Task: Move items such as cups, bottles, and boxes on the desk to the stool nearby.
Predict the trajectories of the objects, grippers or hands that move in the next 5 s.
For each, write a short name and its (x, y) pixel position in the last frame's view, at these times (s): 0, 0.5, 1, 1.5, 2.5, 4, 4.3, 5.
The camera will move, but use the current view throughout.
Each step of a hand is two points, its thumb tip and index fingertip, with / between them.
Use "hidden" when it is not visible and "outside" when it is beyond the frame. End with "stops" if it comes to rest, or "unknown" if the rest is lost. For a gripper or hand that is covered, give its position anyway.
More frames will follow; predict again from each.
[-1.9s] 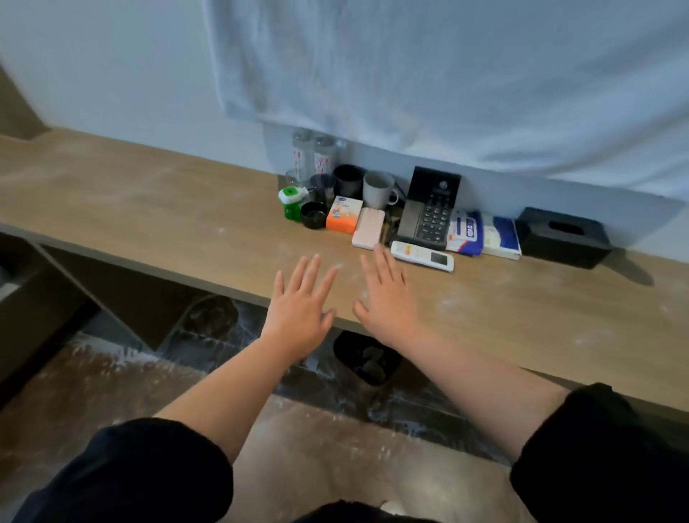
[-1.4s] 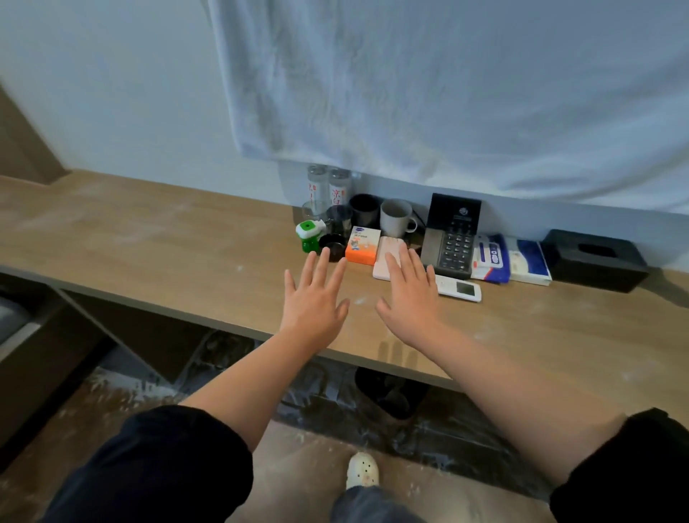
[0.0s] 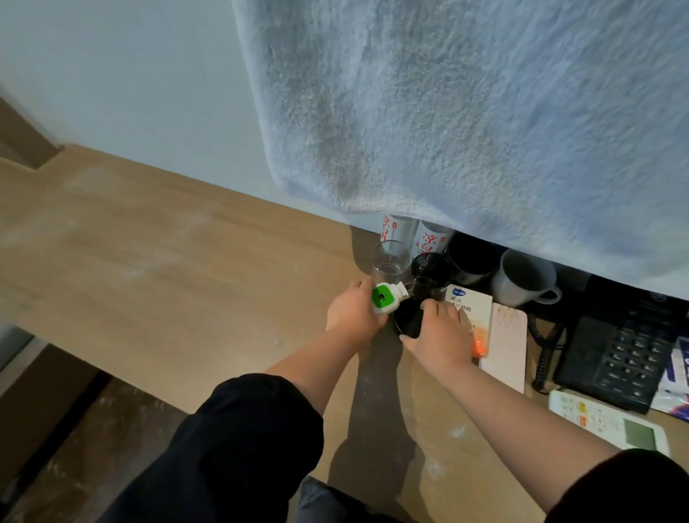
green and white plug-in mosquito repeller: (385, 298) (304, 305) (56, 345) outside outside outside stops
small round black ashtray: (411, 318) (350, 325) (139, 326) outside outside outside stops
left hand: (384, 312)/(373, 285) (310, 319)/(291, 298) (70, 358)/(49, 355) outside outside outside outside outside
right hand: (400, 330)/(423, 303) (341, 343)/(360, 298) (136, 356)/(149, 304) outside outside outside outside outside/(12, 279)

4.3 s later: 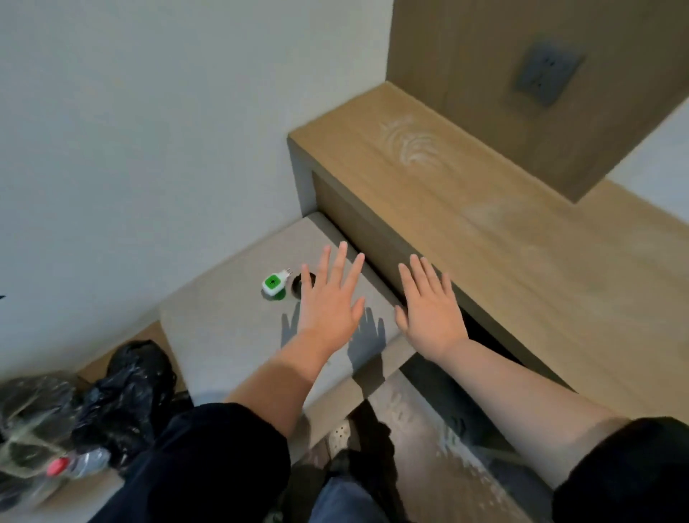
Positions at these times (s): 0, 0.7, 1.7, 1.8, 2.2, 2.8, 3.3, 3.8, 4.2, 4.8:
left hand: (363, 293)/(358, 251) outside outside outside outside outside outside outside outside outside
right hand: (395, 302)/(403, 261) outside outside outside outside outside outside outside outside outside

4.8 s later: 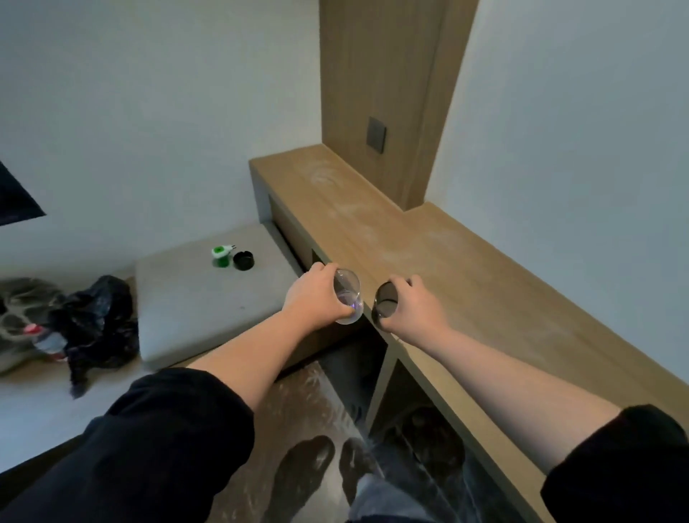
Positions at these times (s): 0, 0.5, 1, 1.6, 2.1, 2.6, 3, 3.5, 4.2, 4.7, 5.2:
clear drinking glass: (346, 295) (275, 225) (217, 198) (177, 216) (207, 233) (221, 240) stops
dark tinted drinking glass: (385, 304) (310, 231) (259, 201) (232, 207) (244, 233) (242, 241) stops
left hand: (357, 306)/(339, 267) (284, 232)/(267, 211) (225, 205)/(210, 190) (183, 220)/(172, 212) (214, 236)/(204, 232) (224, 245)/(218, 236) (218, 214)/(216, 200) (215, 160)/(215, 138) (312, 161)/(322, 132) (496, 298)/(527, 260) (642, 387)/(683, 351)
right hand: (377, 317)/(387, 276) (306, 241)/(310, 214) (253, 206)/(257, 189) (225, 211)/(234, 197) (239, 236)/(244, 225) (242, 244)/(241, 232) (230, 217)/(234, 204) (225, 162)/(234, 142) (325, 175)/(345, 147) (517, 325)/(572, 293) (660, 416)/outside

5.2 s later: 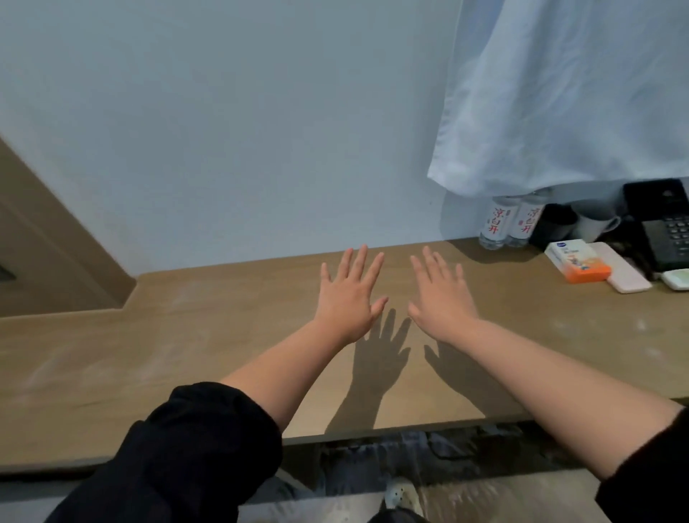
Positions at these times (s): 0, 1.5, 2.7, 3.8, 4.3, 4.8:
water bottle with white and red label: (498, 221) (502, 218) (513, 254) (229, 408) (29, 469) outside
water bottle with white and red label: (526, 219) (528, 216) (547, 250) (285, 376) (89, 409) outside
left hand: (385, 293)/(379, 250) (509, 230)/(485, 213) (516, 253)/(507, 253) (235, 379)/(238, 386) (28, 423)/(62, 431) outside
right hand: (406, 298)/(414, 250) (525, 221)/(532, 206) (532, 241)/(527, 242) (261, 363)/(263, 354) (51, 383)/(72, 395) outside

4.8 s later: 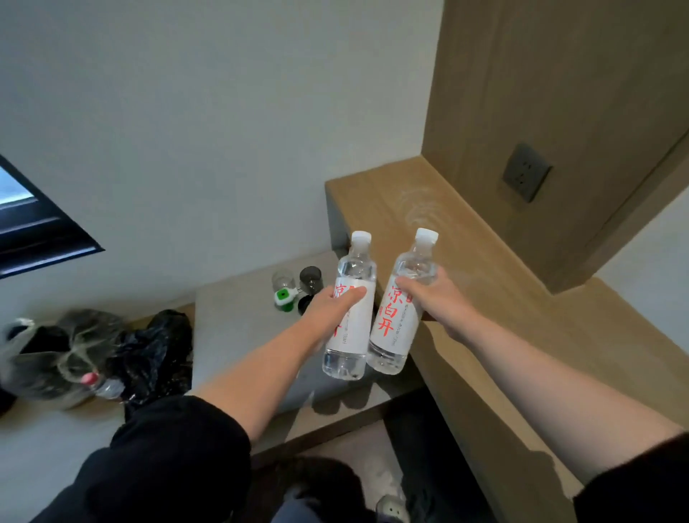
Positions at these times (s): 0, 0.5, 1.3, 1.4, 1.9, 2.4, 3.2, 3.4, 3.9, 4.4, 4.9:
water bottle with white and red label: (350, 311) (252, 266) (220, 267) (225, 267) (235, 268) (239, 274) (239, 274) (239, 274) (239, 274) hidden hidden
water bottle with white and red label: (402, 306) (287, 265) (246, 271) (247, 270) (255, 269) (259, 272) (259, 272) (259, 272) (259, 272) hidden hidden
left hand: (361, 291)/(363, 295) (265, 242)/(272, 254) (228, 273)/(221, 263) (232, 274)/(227, 264) (240, 275)/(238, 263) (235, 248)/(236, 227) (261, 156)/(254, 111) (275, 155)/(269, 103) (521, 449)/(548, 337) unknown
right hand: (394, 279)/(405, 267) (278, 238)/(282, 247) (237, 274)/(249, 261) (236, 275)/(248, 260) (250, 269)/(255, 263) (244, 249)/(260, 230) (284, 160)/(309, 127) (299, 162)/(332, 121) (595, 450)/outside unknown

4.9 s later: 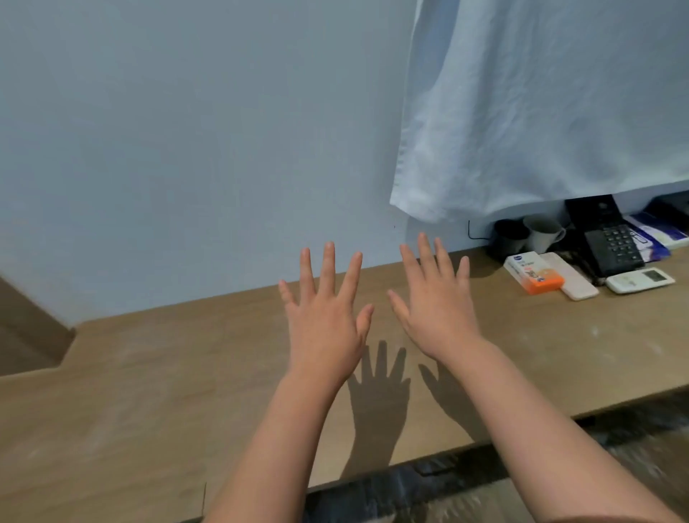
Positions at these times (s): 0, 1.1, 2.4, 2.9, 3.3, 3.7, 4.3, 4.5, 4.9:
orange and white box: (534, 273) (534, 273) (534, 271) (519, 277) (523, 279) (515, 281) (493, 291) (481, 296) (392, 361)
pale pink power bank: (571, 276) (571, 276) (571, 276) (559, 271) (559, 275) (567, 269) (535, 269) (518, 280) (441, 325)
left hand: (369, 299)/(355, 247) (538, 272)/(519, 248) (536, 280)/(521, 286) (529, 287)/(517, 287) (530, 287)/(522, 286) (523, 290)/(514, 291) (503, 304)/(496, 302) (492, 312)/(486, 310) (402, 385)/(392, 381)
right hand: (387, 285)/(405, 239) (555, 271)/(557, 247) (567, 261)/(552, 260) (554, 284)/(562, 258) (553, 288)/(563, 259) (564, 260)/(562, 255) (544, 265)/(537, 267) (529, 279)/(517, 282) (453, 334)/(441, 330)

